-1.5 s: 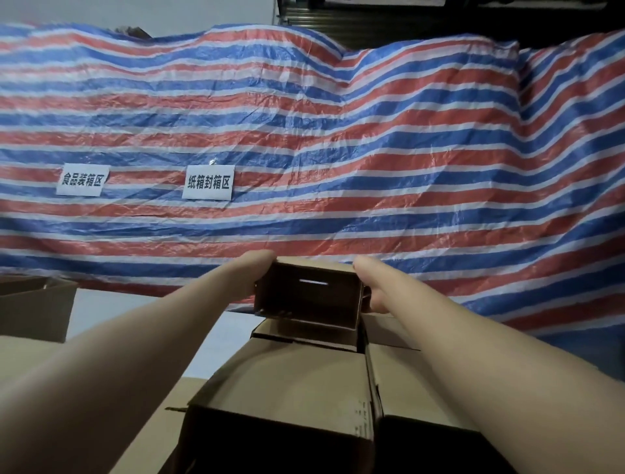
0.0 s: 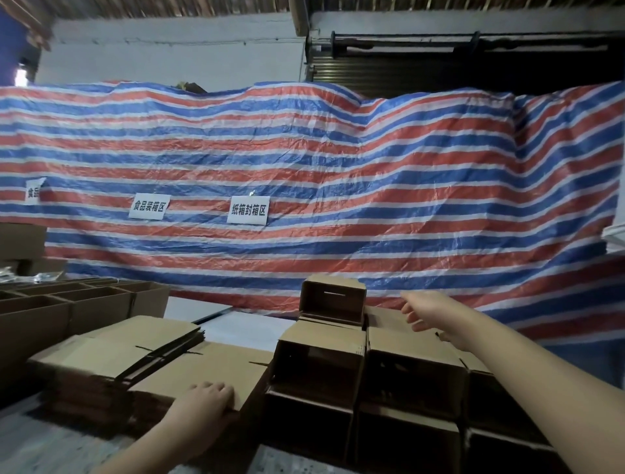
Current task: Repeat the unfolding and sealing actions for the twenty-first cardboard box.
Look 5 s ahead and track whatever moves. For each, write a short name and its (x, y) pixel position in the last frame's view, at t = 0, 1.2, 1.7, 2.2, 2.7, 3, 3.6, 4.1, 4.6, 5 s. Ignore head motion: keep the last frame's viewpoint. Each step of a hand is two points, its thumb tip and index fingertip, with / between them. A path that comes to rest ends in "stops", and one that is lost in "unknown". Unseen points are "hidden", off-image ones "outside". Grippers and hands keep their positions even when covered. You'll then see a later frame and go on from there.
brown cardboard box: (203, 372) (374, 308) (408, 421) (397, 470) outside outside outside outside outside outside
left hand: (240, 407)/(236, 394) (322, 264)/(339, 264) (311, 343)/(318, 353) (349, 368)/(345, 383) (347, 363)/(332, 373) (356, 358)/(334, 360) (346, 374)/(375, 408) (347, 374)/(375, 404) (354, 398)/(377, 424) (364, 417)/(358, 390)
right hand: (403, 290)/(402, 312) (484, 225)/(454, 237) (514, 351)/(495, 376) (492, 389)/(471, 420) (487, 389)/(458, 415) (494, 390)/(493, 431) (521, 399)/(468, 404) (504, 411)/(454, 422) (495, 428)/(454, 445) (498, 424)/(451, 439)

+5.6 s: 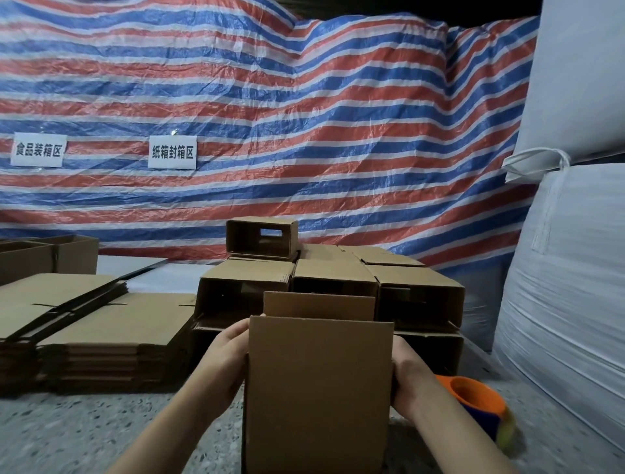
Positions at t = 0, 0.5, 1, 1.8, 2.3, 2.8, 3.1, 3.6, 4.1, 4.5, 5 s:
brown cardboard box: (318, 386) (318, 387) (318, 392) (318, 400) (318, 400) (318, 402) (318, 401) (319, 400) (320, 393) stops
orange and blue tape dispenser: (473, 408) (473, 408) (473, 408) (473, 408) (473, 408) (454, 412) (449, 406) (425, 296) (354, 287) (343, 289) (340, 291)
left hand: (269, 324)/(282, 325) (258, 318)/(281, 327) (273, 328)/(274, 325) (272, 325)/(284, 326) (364, 364)/(356, 320) (368, 357)/(353, 332) (364, 356)/(355, 331) (349, 319)/(349, 325) (280, 264)/(312, 301) (291, 273)/(302, 292) (288, 284)/(295, 290)
right hand: (377, 337)/(366, 355) (374, 334)/(359, 351) (386, 315)/(348, 332) (367, 333)/(355, 334) (366, 331)/(354, 334) (414, 361)/(438, 375) (416, 397)/(447, 410) (417, 259)/(421, 295) (335, 246)/(346, 271) (324, 249)/(336, 271) (317, 252)/(335, 272)

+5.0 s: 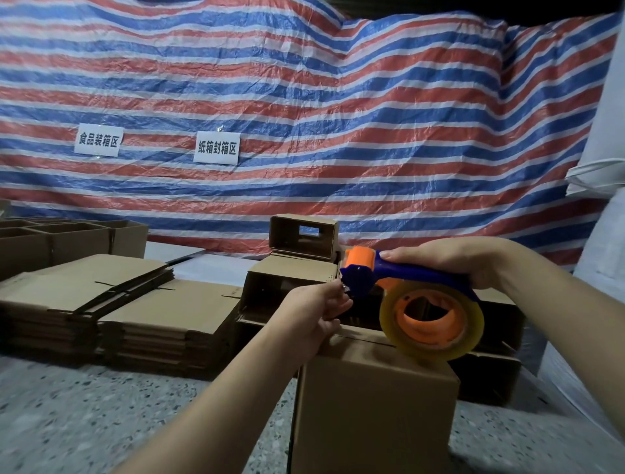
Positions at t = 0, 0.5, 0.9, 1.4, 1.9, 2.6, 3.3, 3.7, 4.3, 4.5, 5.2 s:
orange and blue tape dispenser: (416, 301) (444, 311) (436, 311) (427, 309) (422, 311) (417, 312) (420, 314) (422, 312) (500, 337) (501, 338) (545, 362)
left hand: (342, 287)/(349, 294) (315, 287)/(325, 290) (317, 284)/(313, 303) (308, 290)/(306, 313) (295, 309)/(294, 325) (309, 331)/(308, 360) (327, 332)/(317, 309) (331, 332)/(330, 307) (367, 337)/(367, 312) (419, 377)/(391, 330) (474, 393)/(423, 340)
right hand: (381, 257)/(390, 278) (396, 274)/(419, 286) (383, 280)/(411, 287) (373, 288)/(404, 296) (367, 289)/(399, 297) (358, 289)/(389, 298) (360, 287)/(390, 295) (365, 292)/(402, 297) (431, 317)/(473, 323) (433, 318)/(475, 325) (477, 337)/(515, 350)

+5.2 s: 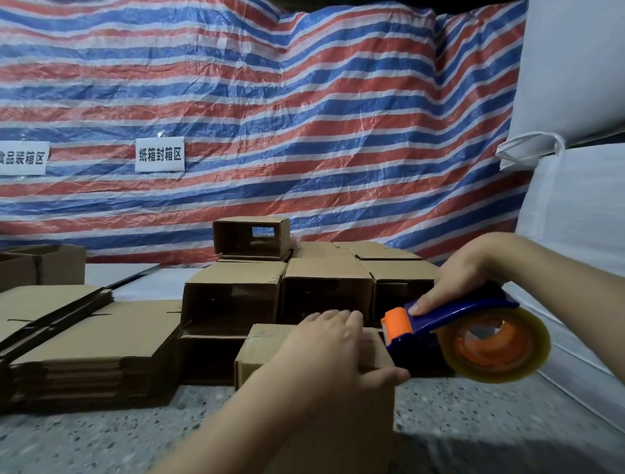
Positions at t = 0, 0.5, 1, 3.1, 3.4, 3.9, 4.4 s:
brown cardboard box: (315, 401) (312, 402) (313, 401) (316, 396) (314, 396) (313, 394) (296, 410)
orange and blue tape dispenser: (469, 330) (501, 328) (442, 382) (455, 396) stops
left hand: (404, 373)/(362, 327) (407, 382)/(385, 324) (408, 382)/(393, 330) (354, 305)/(352, 288) (296, 280)/(306, 288) (249, 344)/(259, 335) (241, 349)/(228, 382)
right hand: (408, 316)/(448, 323) (436, 325)/(477, 319) (408, 375)/(442, 372) (392, 304)/(383, 298) (367, 337)/(360, 313) (392, 329)/(363, 328) (363, 340)/(367, 371)

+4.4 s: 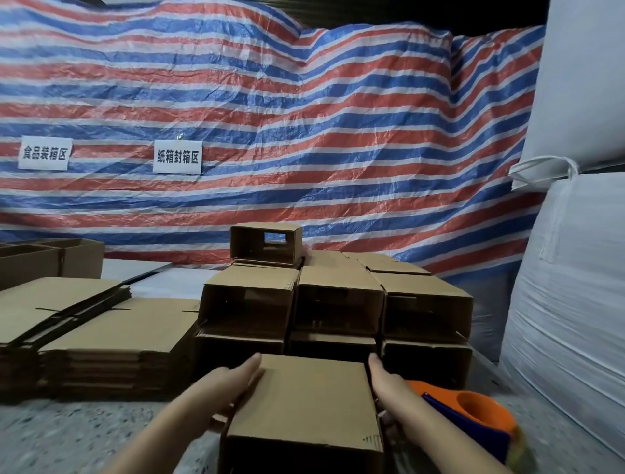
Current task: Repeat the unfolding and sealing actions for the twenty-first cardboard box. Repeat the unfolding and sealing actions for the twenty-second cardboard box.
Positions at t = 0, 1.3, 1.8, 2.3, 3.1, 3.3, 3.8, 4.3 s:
brown cardboard box: (305, 415) (251, 254) stops
brown cardboard box: (125, 324) (125, 324) (125, 324) (125, 324) (122, 324) (134, 282) (159, 191) (285, 213)
left hand: (255, 351)/(240, 383) (214, 213)/(220, 237) (196, 222)/(201, 240) (195, 335)/(178, 316) (161, 334)/(167, 324) (136, 285)/(143, 270) (137, 125)/(140, 119) (224, 120)/(226, 137)
right hand: (372, 351)/(374, 382) (299, 232)/(287, 239) (313, 229)/(301, 245) (341, 239)/(334, 255) (348, 260)/(339, 279) (348, 257)/(340, 276) (335, 172)/(323, 198) (388, 120)/(370, 145)

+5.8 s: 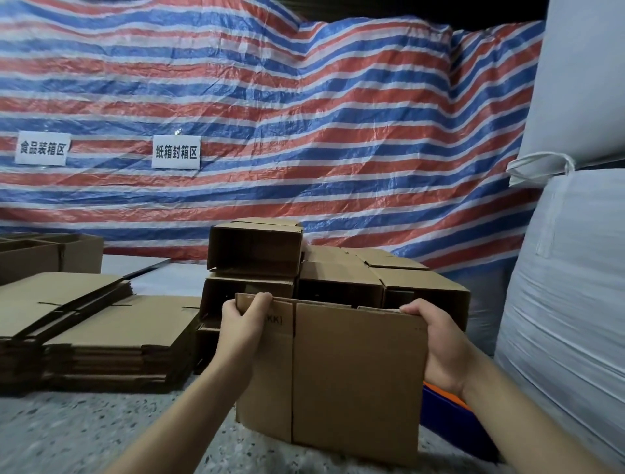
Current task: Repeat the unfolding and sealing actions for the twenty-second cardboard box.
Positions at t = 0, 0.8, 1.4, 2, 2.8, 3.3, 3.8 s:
brown cardboard box: (330, 376) (332, 382) (326, 384) (324, 386) (325, 388) stops
left hand: (267, 289)/(260, 298) (274, 287)/(302, 316) (287, 312)/(297, 325) (281, 327)/(279, 315) (276, 328)/(291, 327) (280, 324)/(272, 305) (284, 329)/(280, 298)
right hand: (397, 301)/(379, 327) (394, 318)/(368, 326) (388, 318)/(356, 335) (401, 317)/(356, 330) (368, 328)/(354, 332) (387, 312)/(356, 313) (373, 329)/(366, 299)

